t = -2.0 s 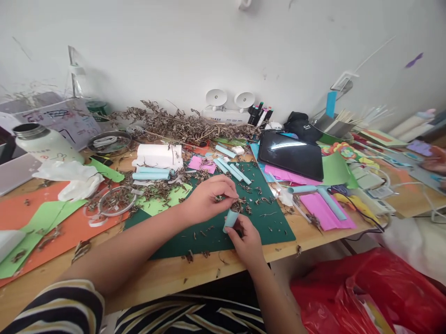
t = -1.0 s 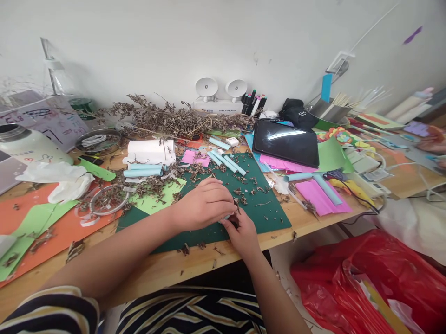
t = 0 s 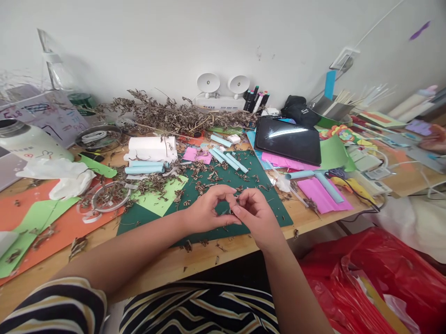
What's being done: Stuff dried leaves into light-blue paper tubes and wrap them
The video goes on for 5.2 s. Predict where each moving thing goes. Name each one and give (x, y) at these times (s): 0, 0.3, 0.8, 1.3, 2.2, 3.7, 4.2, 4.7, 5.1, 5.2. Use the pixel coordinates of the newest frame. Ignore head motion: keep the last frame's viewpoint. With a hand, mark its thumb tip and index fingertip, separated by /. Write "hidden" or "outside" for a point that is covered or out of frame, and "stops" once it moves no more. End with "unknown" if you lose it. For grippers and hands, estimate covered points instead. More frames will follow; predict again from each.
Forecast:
light-blue paper tube: (234, 210) (234, 209) (235, 214) (235, 210) (242, 216) (214, 211) (214, 210) (214, 208) (212, 210) (211, 210)
long translucent stick: (298, 197) (298, 197) (298, 197) (298, 197) (298, 197) (330, 155) (263, 165) (241, 164) (237, 156) (238, 155)
wad of dried leaves: (236, 199) (236, 204) (235, 212) (235, 207) (243, 216) (215, 210) (215, 209) hidden hidden hidden
left hand: (239, 223)/(235, 195) (240, 221)/(235, 195) (238, 219)/(238, 211) (236, 218)/(236, 209) (242, 223)/(240, 215) (221, 222)/(217, 210) (220, 222)/(216, 207) (221, 222)/(216, 207) (221, 220)/(220, 200) (221, 220)/(221, 208)
right hand: (235, 206)/(240, 203) (236, 204)/(241, 198) (243, 209)/(241, 206) (239, 211)/(237, 201) (246, 211)/(245, 194) (320, 154)/(307, 165) (255, 163)/(245, 194) (231, 171)/(232, 198) (218, 181)/(217, 206) (221, 181)/(218, 205)

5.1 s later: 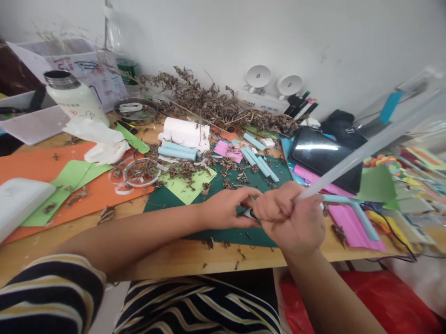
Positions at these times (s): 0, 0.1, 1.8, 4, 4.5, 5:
light-blue paper tube: (249, 213) (247, 212) (255, 217) (254, 222) stops
long translucent stick: (341, 169) (343, 169) (268, 212) (327, 222) (320, 218) (334, 215)
left hand: (259, 227)/(260, 205) (258, 226)/(259, 214) (252, 230)/(256, 225) (251, 233)/(254, 228) stops
right hand: (313, 193)/(287, 218) (318, 194)/(289, 218) (396, 205)/(324, 230) (399, 216)/(327, 239) (345, 217)/(306, 232) (346, 230)/(309, 242)

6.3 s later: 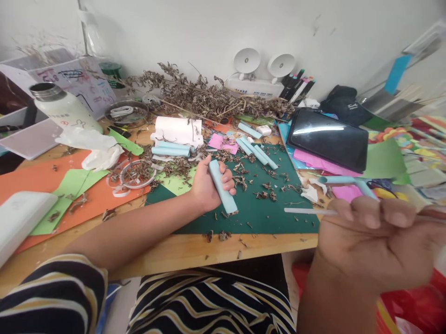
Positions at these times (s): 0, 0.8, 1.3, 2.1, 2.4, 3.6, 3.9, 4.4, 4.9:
light-blue paper tube: (223, 187) (224, 187) (223, 189) (223, 191) (223, 191) (224, 192) (223, 192) (217, 180) (211, 170)
long translucent stick: (362, 214) (273, 202) stops
left hand: (211, 156)/(220, 173) (209, 154)/(222, 168) (207, 159)/(218, 173) (213, 160)/(222, 175) (212, 161)/(222, 174) (211, 161)/(222, 175) (211, 162)/(221, 176) (203, 150)/(216, 167) (193, 136)/(207, 154)
right hand: (428, 219)/(412, 205) (235, 219)/(233, 202) (236, 211)/(231, 207) (234, 210)/(231, 212) (236, 222)/(234, 211) (232, 221)/(233, 209) (234, 215)/(233, 210) (234, 200)/(231, 206) (225, 241)/(228, 208)

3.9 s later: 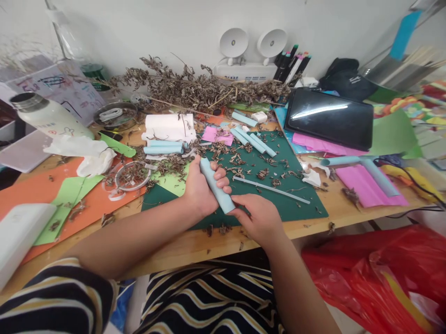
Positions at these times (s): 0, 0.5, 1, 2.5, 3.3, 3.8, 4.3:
light-blue paper tube: (217, 186) (209, 174) (201, 164) (227, 188) stops
small dried leaf clump: (224, 230) (224, 230) (224, 230) (230, 188) hidden hidden hidden
small dried leaf piece: (210, 230) (210, 230) (210, 230) (210, 230) (210, 230) (213, 219) (216, 210)
left hand: (202, 156)/(212, 169) (191, 145)/(205, 161) (178, 131)/(193, 148) (235, 196)/(239, 196) (221, 182)/(232, 196) stops
right hand: (229, 208)/(229, 203) (228, 193)/(227, 199) (225, 234)/(225, 201) (237, 194)/(233, 191) (214, 233)/(221, 214) (218, 217)/(215, 215) (239, 203)/(241, 208)

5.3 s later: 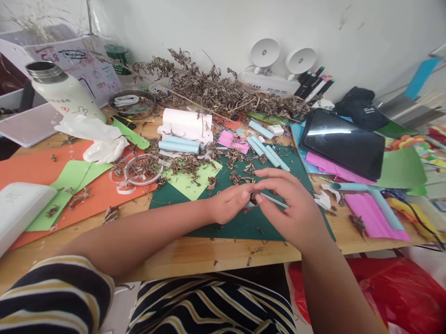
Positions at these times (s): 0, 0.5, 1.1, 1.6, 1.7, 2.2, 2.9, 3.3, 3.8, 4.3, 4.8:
light-blue paper tube: (251, 200) (252, 201) (248, 208) (264, 207) (261, 208) (263, 211) (260, 215) (263, 209) (259, 209) stops
curled dried leaf: hidden hidden (275, 187) (273, 200) (263, 200) hidden hidden hidden hidden hidden hidden
dried leaf sprig with stem: hidden hidden hidden (252, 183) (252, 183) (252, 183) (250, 175) (268, 188) (259, 221) (267, 218) (262, 206)
left hand: (251, 195)/(254, 206) (254, 196)/(253, 208) (259, 202)/(254, 215) (265, 207)/(259, 216) (263, 210)/(258, 216) (269, 209)/(259, 219) (268, 216)/(259, 224) (265, 210)/(260, 219) (262, 217)/(263, 220) (268, 211)/(257, 221) (264, 204)/(256, 215)
right hand: (261, 196)/(254, 194) (262, 212)/(253, 204) (279, 185)/(279, 183) (279, 199)/(279, 195) (270, 206)/(271, 207) (275, 221)/(263, 214) (253, 180)/(251, 177) (278, 181)/(273, 181) (268, 221)/(258, 212) (280, 210)/(280, 206) (271, 219)/(271, 224)

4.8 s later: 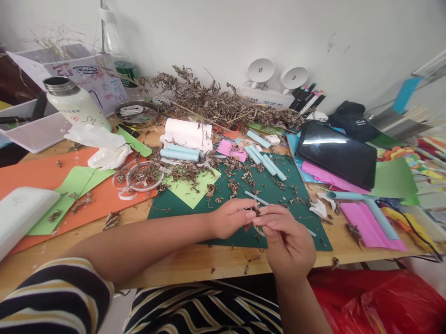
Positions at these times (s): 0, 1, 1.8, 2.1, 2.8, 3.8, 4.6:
light-blue paper tube: (252, 215) (256, 220) (256, 222) (259, 221) (257, 219) (258, 221) (254, 225)
dried leaf sprig with stem: (257, 212) hidden hidden (262, 216) (259, 219) hidden (256, 225)
left hand: (259, 210)/(252, 222) (259, 221)/(253, 229) (257, 220)/(250, 230) (261, 221)/(250, 230) (261, 218)/(252, 227) (262, 220)/(255, 229) (256, 229)/(253, 232)
right hand: (266, 225)/(266, 230) (263, 227)/(255, 217) (260, 230)/(252, 226) (265, 226)/(249, 222) (262, 225)/(259, 218) (268, 224)/(259, 221) (260, 225)/(260, 227)

